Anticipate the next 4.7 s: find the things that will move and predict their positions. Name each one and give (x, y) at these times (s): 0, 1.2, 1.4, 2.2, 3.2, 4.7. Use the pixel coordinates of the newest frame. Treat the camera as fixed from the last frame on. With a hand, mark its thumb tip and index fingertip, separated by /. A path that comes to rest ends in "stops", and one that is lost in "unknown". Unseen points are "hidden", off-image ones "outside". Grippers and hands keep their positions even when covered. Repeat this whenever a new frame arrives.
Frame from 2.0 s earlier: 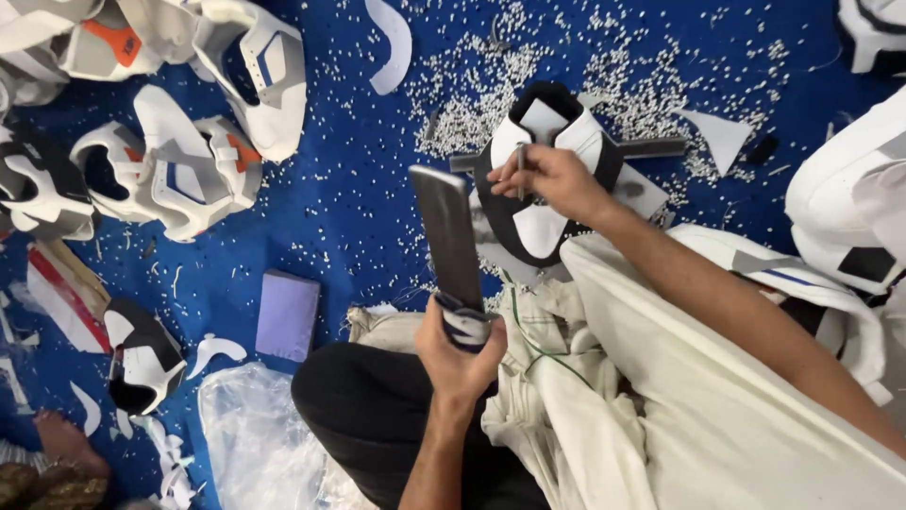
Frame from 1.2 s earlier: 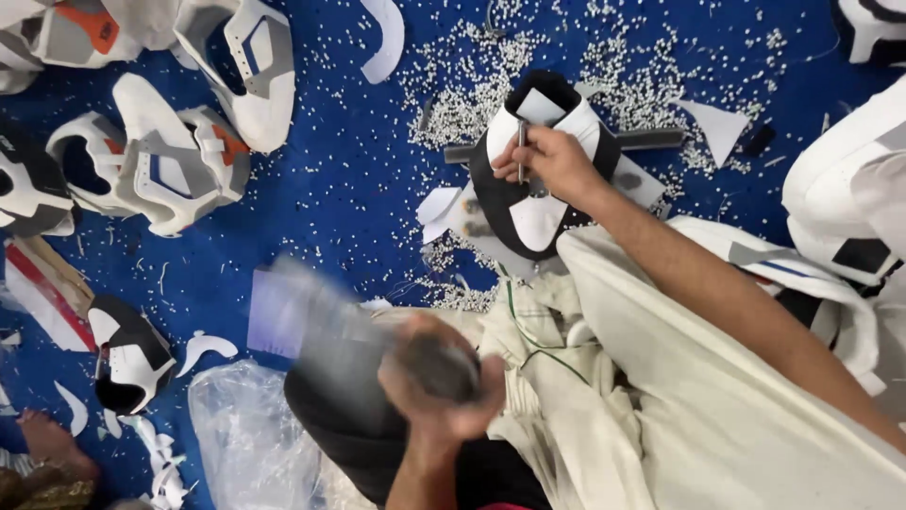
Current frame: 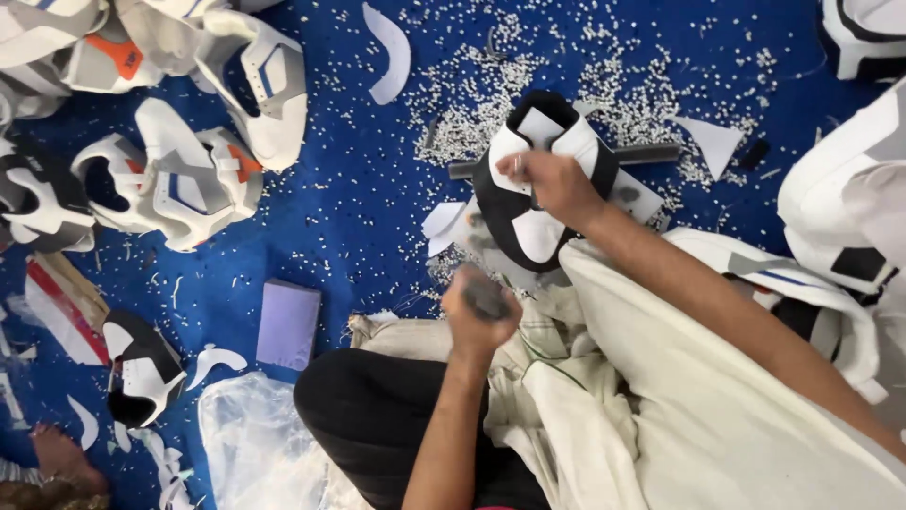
flat metal striking bar with wrapped handle: (483, 295) (471, 256) (458, 332) (480, 345) (480, 345) (483, 321)
thin metal hole punch: (520, 167) (534, 124) (591, 92) hidden hidden (566, 159)
left hand: (509, 295)/(481, 282) (490, 318)/(463, 305) (463, 364)/(424, 345) (464, 236)/(466, 233) (499, 225)/(519, 195) (515, 377)/(473, 329)
right hand: (522, 165)/(517, 167) (522, 128)/(518, 125) (608, 66)/(591, 72) unknown

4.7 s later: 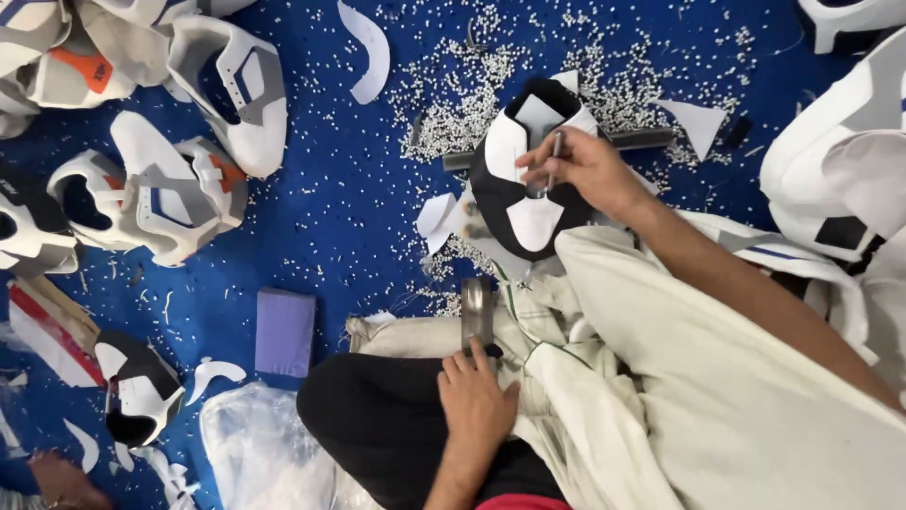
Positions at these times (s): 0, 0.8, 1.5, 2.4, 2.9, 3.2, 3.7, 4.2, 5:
flat metal striking bar with wrapped handle: (477, 323) (432, 297) (438, 308) (520, 232) (516, 233) (491, 319) (457, 407) (449, 262) (451, 256)
thin metal hole punch: (552, 160) (539, 189) (553, 161) (547, 166) (553, 153) (548, 148) (559, 125) (536, 141) (518, 148)
left hand: (511, 379)/(467, 333) (510, 350)/(450, 298) (524, 333)/(466, 323) (530, 286)/(504, 268) (528, 288)/(501, 278) (524, 295)/(498, 288) (531, 314)/(493, 294) (494, 317)/(467, 311) (495, 314)/(467, 311)
right hand: (548, 163)/(544, 159) (538, 198)/(523, 188) (547, 161)/(541, 168) (549, 170)/(534, 165) (548, 154)/(540, 158) (543, 150)/(534, 150) (555, 121)/(545, 133) (531, 140)/(528, 139) (509, 166)/(502, 166)

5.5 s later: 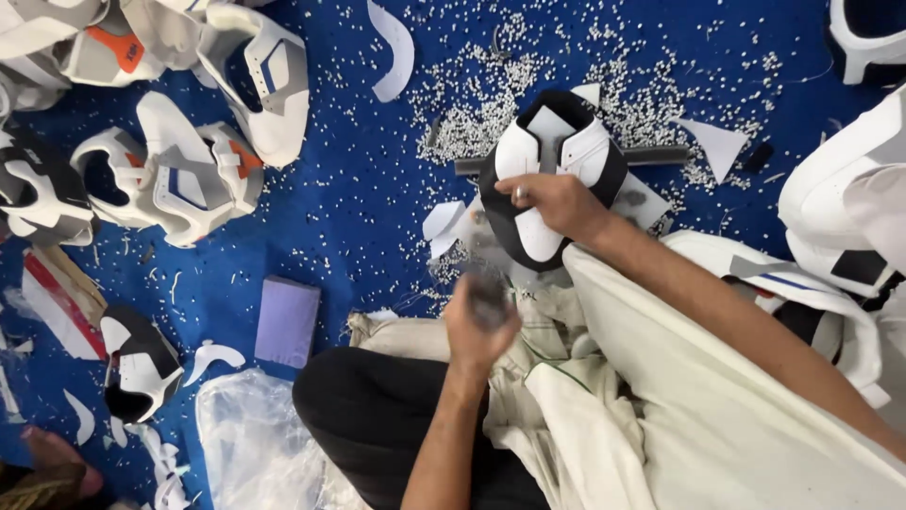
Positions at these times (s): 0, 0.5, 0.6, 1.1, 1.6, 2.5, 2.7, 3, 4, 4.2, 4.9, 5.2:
flat metal striking bar with wrapped handle: (486, 295) (488, 302) (503, 243) (504, 240) (497, 242) (486, 356) (486, 356) (486, 356) (486, 356) (486, 356) (492, 296) (479, 326)
thin metal hole punch: (520, 194) (526, 179) (527, 177) (533, 162) (530, 150) (672, 46) (766, 10) hidden hidden hidden (570, 168) (558, 186)
black and white shoe upper: (549, 178) (549, 178) (549, 178) (549, 178) (549, 178) (549, 178) (558, 172) (505, 136) (329, 16) stops
black and white shoe upper: (868, 35) (868, 35) (868, 35) (868, 35) (868, 35) (868, 35) (868, 35) outside (552, 80) (550, 187) stops
left hand: (513, 308)/(487, 293) (512, 306)/(488, 294) (517, 301)/(493, 288) (515, 296)/(490, 282) (512, 294)/(484, 277) (461, 283)/(424, 259) (489, 181)/(460, 170) (387, 171)/(398, 176) (497, 147)/(509, 110) (508, 257)/(527, 232) (523, 332)/(518, 292) (487, 377)/(456, 327)
right hand: (526, 187)/(510, 182) (528, 180)/(516, 176) (532, 179)/(520, 174) (529, 164)/(520, 162) (527, 154)/(515, 153) (675, 28)/(655, 34) (737, 30)/(734, 8) (812, 50)/(841, 41) (564, 114)/(551, 78) (581, 228)/(565, 209) (558, 168)/(556, 164) (554, 190)/(550, 187)

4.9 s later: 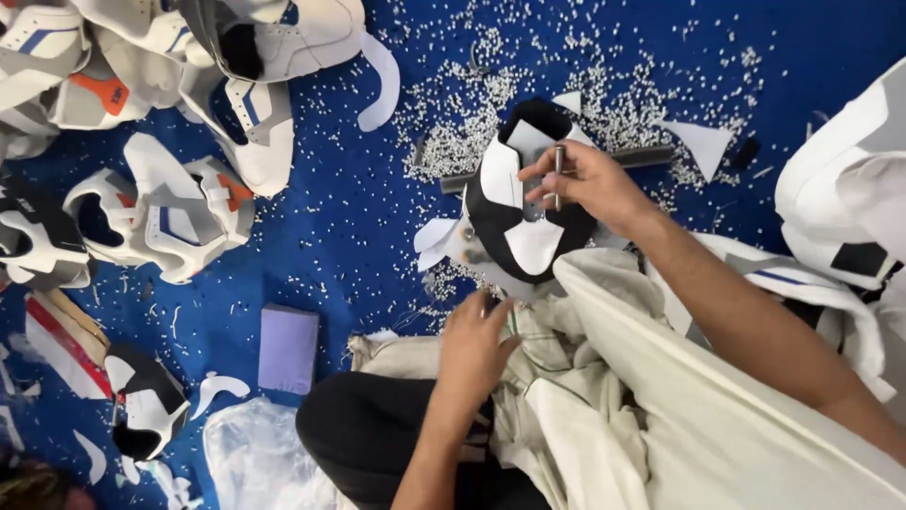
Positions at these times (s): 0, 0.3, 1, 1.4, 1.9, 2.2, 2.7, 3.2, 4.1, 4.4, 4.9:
flat metal striking bar with wrapped handle: (484, 309) (476, 339) (519, 280) (459, 295) (521, 262) (447, 381) (471, 367) (472, 368) (477, 270) (426, 329) (489, 280)
thin metal hole punch: (558, 177) (548, 195) (548, 187) (548, 183) (548, 193) (544, 175) (543, 170) (550, 168) (577, 136) (511, 198) (514, 201)
left hand: (523, 342)/(515, 302) (491, 388)/(457, 340) (524, 336)/(501, 328) (506, 349)/(473, 339) (529, 321)/(503, 311) (524, 333)/(487, 320) (524, 325)/(488, 310) (522, 323)/(481, 304) (506, 323)/(479, 317) (498, 372)/(466, 371) (507, 327)/(481, 319)
right hand: (546, 178)/(543, 173) (544, 198)/(540, 196) (533, 231)/(519, 213) (542, 181)/(538, 189) (547, 202)/(533, 199) (542, 180)/(532, 183) (536, 175)/(531, 180) (543, 164)/(536, 174) (569, 134)/(563, 136) (507, 201)/(500, 202) (513, 200)/(503, 201)

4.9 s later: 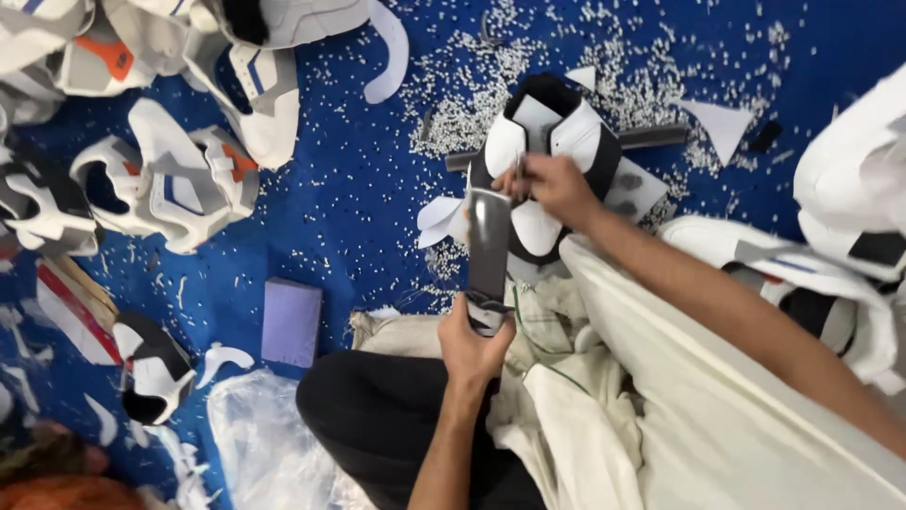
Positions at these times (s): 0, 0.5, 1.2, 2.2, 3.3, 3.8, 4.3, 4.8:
flat metal striking bar with wrapped handle: (488, 258) (402, 465) (496, 248) (496, 212) (478, 388) stops
thin metal hole punch: (520, 176) (514, 160) hidden hidden (743, 46) (738, 41) (733, 37) (730, 33)
white and grey shoe upper with blue stripes: (854, 149) (854, 149) (854, 149) (854, 149) (854, 149) (854, 149) outside (524, 148)
left hand: (510, 306)/(483, 299) (487, 394)/(432, 366) (512, 303)/(484, 293) (507, 277)/(476, 270) (490, 186)/(459, 179) (459, 225)/(450, 212) (545, 218)/(577, 183) (493, 238)/(495, 194)
right hand: (519, 174)/(508, 176) (512, 162)/(503, 164) (519, 185)/(500, 180) (510, 168)/(499, 161) (729, 55)/(723, 41) outside outside (705, 50)/(726, 21)

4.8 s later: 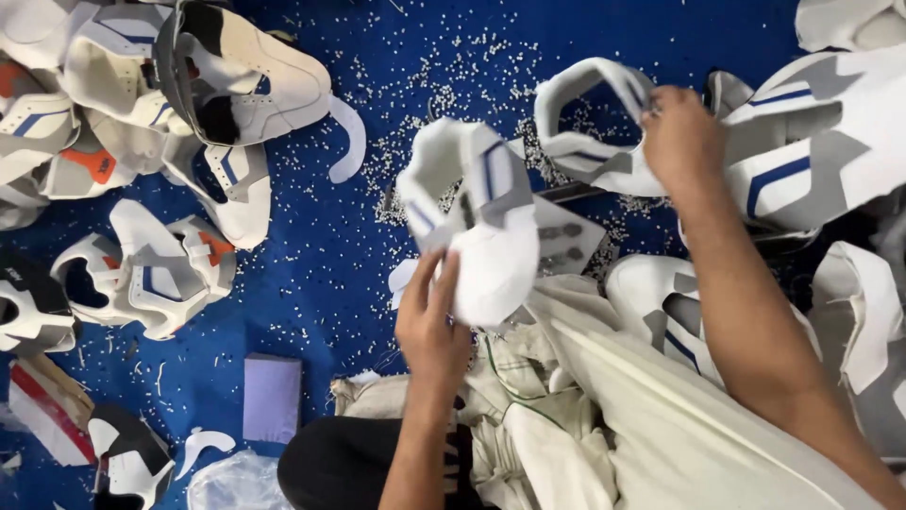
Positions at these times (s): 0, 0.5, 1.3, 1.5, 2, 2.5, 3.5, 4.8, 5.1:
flat metal striking bar with wrapped handle: (459, 453) (459, 453) (459, 453) (459, 453) (459, 453) (459, 453) (499, 292) (504, 281) (436, 413)
thin metal hole punch: (653, 108) hidden hidden hidden (634, 245) (537, 225) (529, 232) hidden (526, 206)
white and grey shoe upper with blue stripes: (474, 220) (483, 281) (507, 225) (513, 230) stops
white and grey shoe upper with blue stripes: (609, 130) (735, 37) (656, 40) (656, 40) (656, 40) hidden hidden hidden hidden
left hand: (458, 297)/(455, 259) (440, 335)/(440, 298) (489, 303)/(511, 270) (520, 315)/(520, 280) (496, 275)/(452, 244) (480, 404)/(435, 358) (512, 354)/(488, 341) (514, 343)/(488, 328) (500, 360)/(470, 347)
right hand: (635, 122)/(649, 98) (730, 101)/(728, 89) (565, 267)/(527, 244) (565, 269)/(532, 243) (629, 244)/(619, 229) (530, 230)/(531, 227) (524, 248)/(512, 235) (527, 237)/(516, 228) (523, 208)/(516, 215)

